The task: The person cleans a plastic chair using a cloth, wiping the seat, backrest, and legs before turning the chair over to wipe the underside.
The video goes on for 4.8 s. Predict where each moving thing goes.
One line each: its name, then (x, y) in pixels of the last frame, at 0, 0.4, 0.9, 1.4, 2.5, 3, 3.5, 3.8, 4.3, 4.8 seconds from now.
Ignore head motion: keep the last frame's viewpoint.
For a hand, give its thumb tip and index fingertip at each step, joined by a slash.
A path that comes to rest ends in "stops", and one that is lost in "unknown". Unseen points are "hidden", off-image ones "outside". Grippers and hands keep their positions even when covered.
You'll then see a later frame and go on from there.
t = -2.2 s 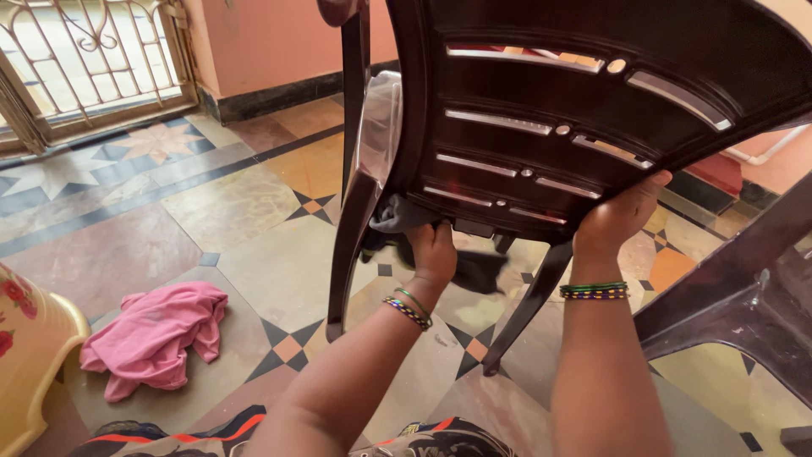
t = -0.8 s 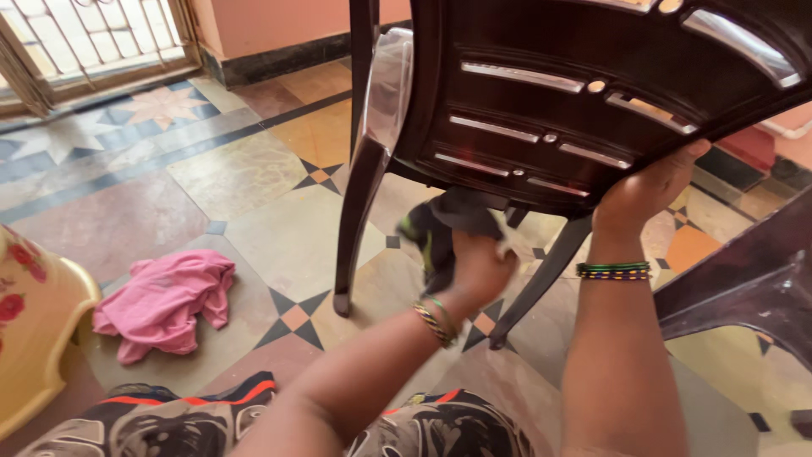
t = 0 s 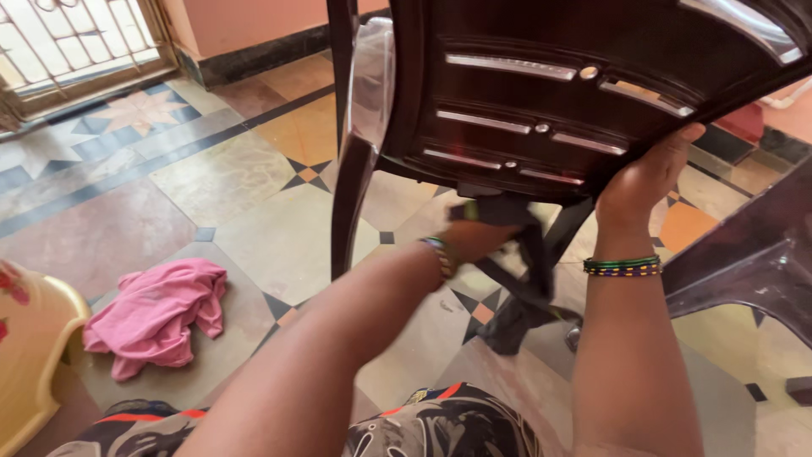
dark brown plastic armchair: (546, 108) (544, 108) (576, 32) (588, 21) outside hidden hidden hidden (566, 72) (573, 138)
dark grey cloth with green trim: (518, 248) (535, 242) (511, 217) (364, 113) (242, 23) (467, 103) (428, 197) (363, 214) (512, 245) (470, 83)
left hand: (511, 236)/(518, 219) (542, 239)/(555, 235) (480, 221)/(494, 204) outside outside outside (468, 124)/(492, 61) (374, 261)/(415, 232) (373, 37)/(371, 29) outside
right hand: (698, 137)/(661, 92) (693, 139)/(668, 95) (687, 138)/(654, 95) (678, 126)/(637, 90) (707, 116)/(676, 95) (744, 109)/(741, 83) (467, 195)/(568, 122) (416, 224)/(437, 192) (610, 183)/(600, 165) (418, 98)/(534, 77)

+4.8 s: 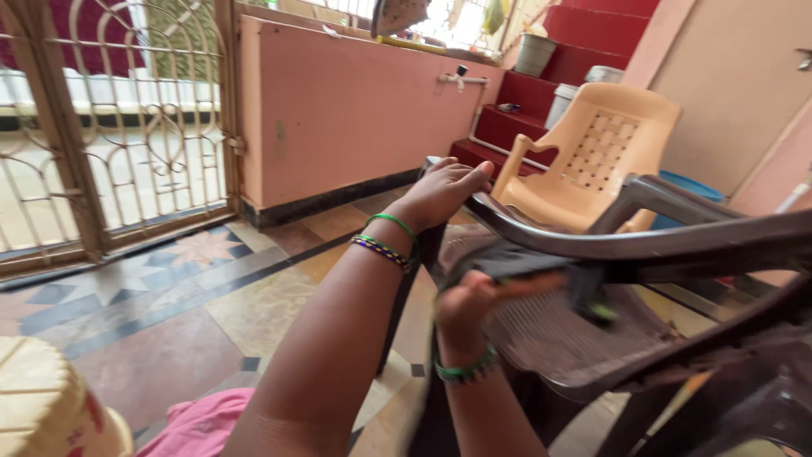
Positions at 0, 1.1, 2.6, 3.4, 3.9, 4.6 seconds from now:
dark brown plastic armchair: (609, 324) (554, 304) (597, 320) (600, 244) (542, 292) (578, 294)
dark grey cloth with green trim: (520, 269) hidden (436, 255) (600, 286) (413, 198) (475, 312)
left hand: (484, 179)/(491, 184) (481, 198)/(495, 179) (429, 268)/(418, 254) (600, 313)/(658, 310) (434, 229)/(444, 188) (488, 348)/(494, 319)
right hand: (488, 279)/(561, 265) (396, 206)/(436, 170) (498, 285)/(492, 251) (671, 219)/(580, 247) (673, 211)/(593, 248) (501, 267)/(493, 252)

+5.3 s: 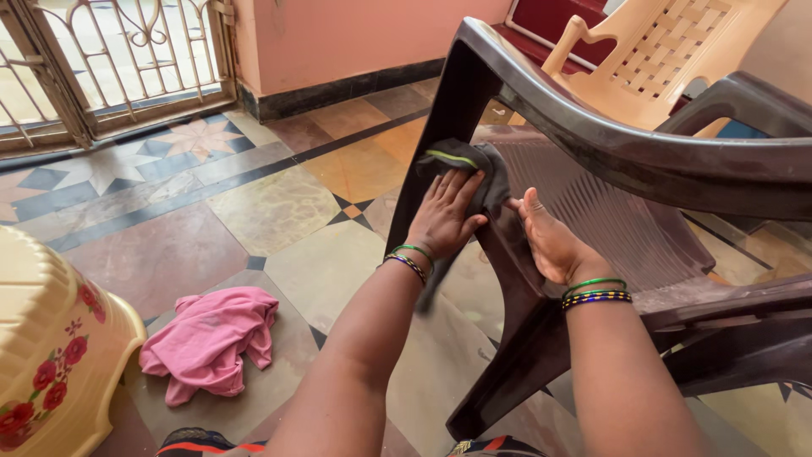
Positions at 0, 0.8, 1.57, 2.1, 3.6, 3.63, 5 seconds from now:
dark brown plastic armchair: (603, 228) (596, 229) (609, 220) (612, 224) (643, 248) (645, 250) (633, 236)
dark grey cloth with green trim: (459, 175) (428, 150) (440, 169) (488, 295) (548, 342) (545, 341) (522, 367)
left hand: (487, 224)/(482, 181) (460, 153)/(435, 128) (449, 171)/(442, 157) (528, 311)/(504, 270) (548, 287)/(553, 277) (548, 287)/(553, 276) (547, 279)/(539, 267)
right hand: (535, 188)/(513, 204) (536, 210)/(499, 211) (532, 201)/(498, 209) (544, 200)/(506, 199) (552, 338)/(557, 303) (544, 346)/(550, 308) (506, 386)/(518, 357)

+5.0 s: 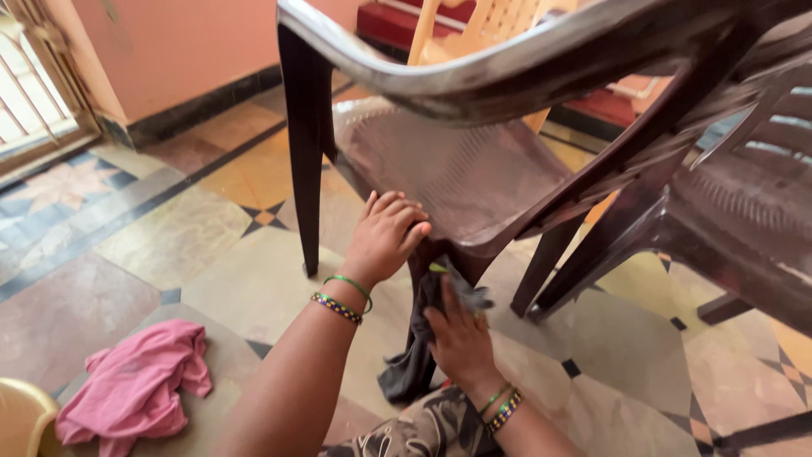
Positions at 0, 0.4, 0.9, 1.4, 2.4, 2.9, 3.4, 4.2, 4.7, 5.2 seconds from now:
dark brown plastic armchair: (482, 171) (558, 154) (539, 134) (496, 142) (416, 134) (299, 66) (230, 45) (351, 151) (344, 185) (346, 189)
dark grey cloth with green trim: (438, 311) (440, 309) (622, 180) (606, 182) (426, 285) (384, 223) (360, 216) (443, 82) (414, 151) (431, 167)
left hand: (427, 228)/(422, 219) (500, 191)/(531, 161) (544, 41)/(496, 40) (320, 85)/(267, 84) outside unknown
right hand: (429, 333)/(431, 304) (459, 274)/(477, 254) (728, 122)/(753, 98) (633, 160)/(646, 129) (480, 220)/(459, 200) (430, 137)/(405, 141) (397, 103)/(386, 92) (417, 68)/(439, 61) (380, 108)/(404, 92) (392, 118)/(421, 88)

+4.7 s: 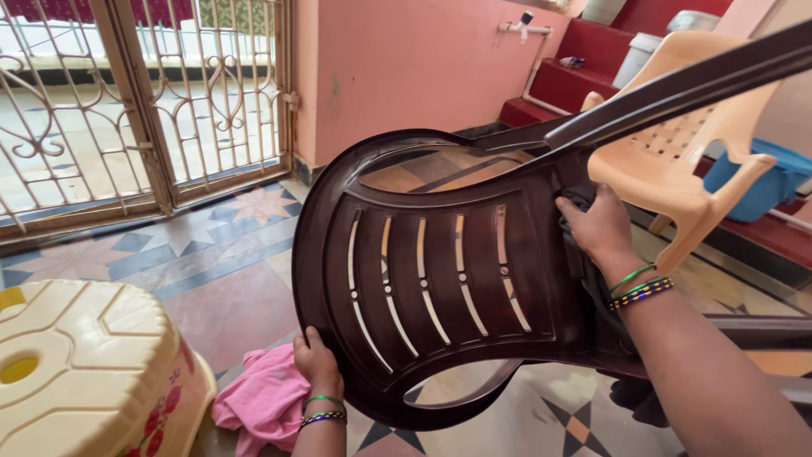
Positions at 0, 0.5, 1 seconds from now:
dark grey cloth with green trim: (584, 248) (594, 267) (587, 268)
left hand: (308, 326)/(312, 329) (308, 317)/(310, 315) (310, 328)/(298, 319)

